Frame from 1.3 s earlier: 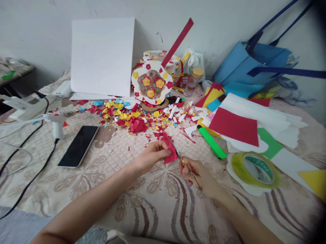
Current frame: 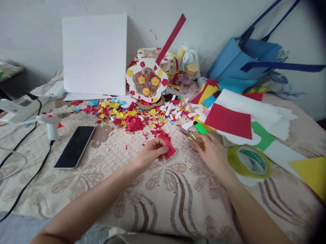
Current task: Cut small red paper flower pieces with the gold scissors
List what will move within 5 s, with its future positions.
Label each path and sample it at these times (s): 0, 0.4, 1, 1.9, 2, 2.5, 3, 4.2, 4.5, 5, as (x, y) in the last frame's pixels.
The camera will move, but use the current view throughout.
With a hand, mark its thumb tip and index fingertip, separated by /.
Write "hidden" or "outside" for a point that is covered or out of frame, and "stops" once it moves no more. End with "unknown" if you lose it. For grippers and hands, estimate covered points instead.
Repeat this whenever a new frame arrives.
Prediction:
small red paper piece: (169, 150) (171, 151) (173, 152) (173, 151) (172, 151) (171, 153) (170, 156) (174, 151) stops
left hand: (172, 148)/(167, 149) (174, 151)/(168, 151) (177, 154)/(172, 155) (178, 157)/(173, 155) (178, 157)/(172, 156) (175, 156)/(170, 150) (175, 152)/(169, 158) (177, 154)/(173, 159) (177, 157)/(172, 160) (178, 155)/(175, 159)
right hand: (195, 142)/(195, 138) (181, 157)/(173, 155) (179, 152)/(179, 155) (177, 152)/(180, 156) (177, 151)/(180, 155) (176, 151)/(179, 148) (174, 157)/(176, 151) (179, 152)/(178, 153) (177, 153)/(178, 155) (178, 150)/(179, 152)

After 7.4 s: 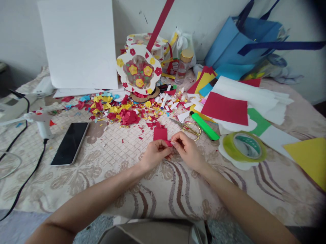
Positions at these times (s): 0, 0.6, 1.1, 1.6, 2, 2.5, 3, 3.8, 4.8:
left hand: (175, 148)/(170, 150) (174, 144)/(172, 149) (174, 145)/(170, 149) (174, 144)/(171, 149) (174, 147)/(169, 150) (173, 146)/(169, 149) (173, 147)/(171, 146) (171, 147)/(167, 151) (171, 141)/(168, 147)
right hand: (173, 142)/(173, 144) (174, 140)/(175, 143) (174, 141)/(174, 143) (174, 141)/(174, 143) (173, 141)/(174, 139) (174, 141)/(173, 136) (177, 142)/(178, 147) (175, 143)/(174, 143) (175, 146)/(171, 146)

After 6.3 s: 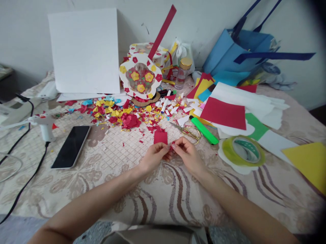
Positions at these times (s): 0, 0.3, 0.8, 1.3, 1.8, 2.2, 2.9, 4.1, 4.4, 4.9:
left hand: (172, 147)/(170, 152) (175, 152)/(170, 152) (172, 151)/(169, 152) (173, 152)/(170, 153) (174, 151)/(170, 153) (172, 151)/(170, 153) (173, 153)/(169, 160) (174, 152)/(168, 155) (174, 152)/(169, 154) (173, 149)/(169, 151)
right hand: (173, 145)/(175, 148) (173, 145)/(175, 148) (172, 145)/(175, 144) (171, 146)/(176, 151) (172, 146)/(176, 151) (178, 140)/(173, 152) (173, 146)/(179, 155) (172, 149)/(175, 153) (177, 144)/(178, 148) (191, 134)/(188, 133)

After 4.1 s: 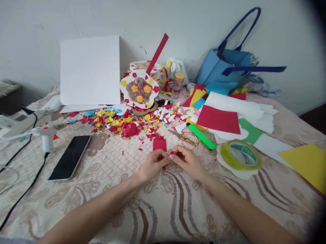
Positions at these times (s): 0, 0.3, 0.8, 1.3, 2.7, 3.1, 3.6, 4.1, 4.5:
gold scissors: (183, 137) (183, 137) (182, 136) (184, 141) (171, 157) stops
small red paper piece: (171, 154) (172, 154) (170, 152) (158, 140) stops
left hand: (173, 158)/(168, 161) (174, 157)/(168, 160) (172, 155)/(169, 157) (162, 143)/(160, 145) stops
right hand: (171, 155)/(174, 159) (176, 150)/(177, 154) (189, 140)/(187, 140) (182, 147)/(181, 141) (168, 163)/(174, 169) (168, 163)/(176, 168) (169, 162)/(174, 168) stops

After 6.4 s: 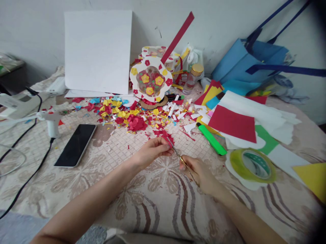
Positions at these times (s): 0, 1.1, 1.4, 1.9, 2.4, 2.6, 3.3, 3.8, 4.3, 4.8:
gold scissors: (181, 159) (184, 159) (183, 159) (184, 160) (189, 155) (187, 155) (183, 163) (182, 162) (179, 160) (185, 157)
small red paper piece: (168, 142) (169, 145) (169, 146) (169, 147) (170, 146) (168, 144) (165, 143) (166, 144) (164, 143) (160, 134)
left hand: (172, 146)/(167, 148) (173, 149)/(168, 149) (173, 149)/(168, 149) (173, 149)/(168, 149) (173, 148)/(168, 149) (171, 145)/(169, 144) (167, 140)/(164, 143) (168, 141)/(165, 144) (166, 140)/(163, 142) (161, 133)/(157, 135)
right hand: (178, 164)/(185, 172) (180, 167)/(188, 171) (179, 167)/(188, 171) (180, 166)/(189, 171) (184, 160)/(190, 166) (184, 163)/(189, 168) (181, 170)/(193, 174) (180, 170)/(190, 175) (178, 166)/(186, 171) (179, 163)/(185, 167)

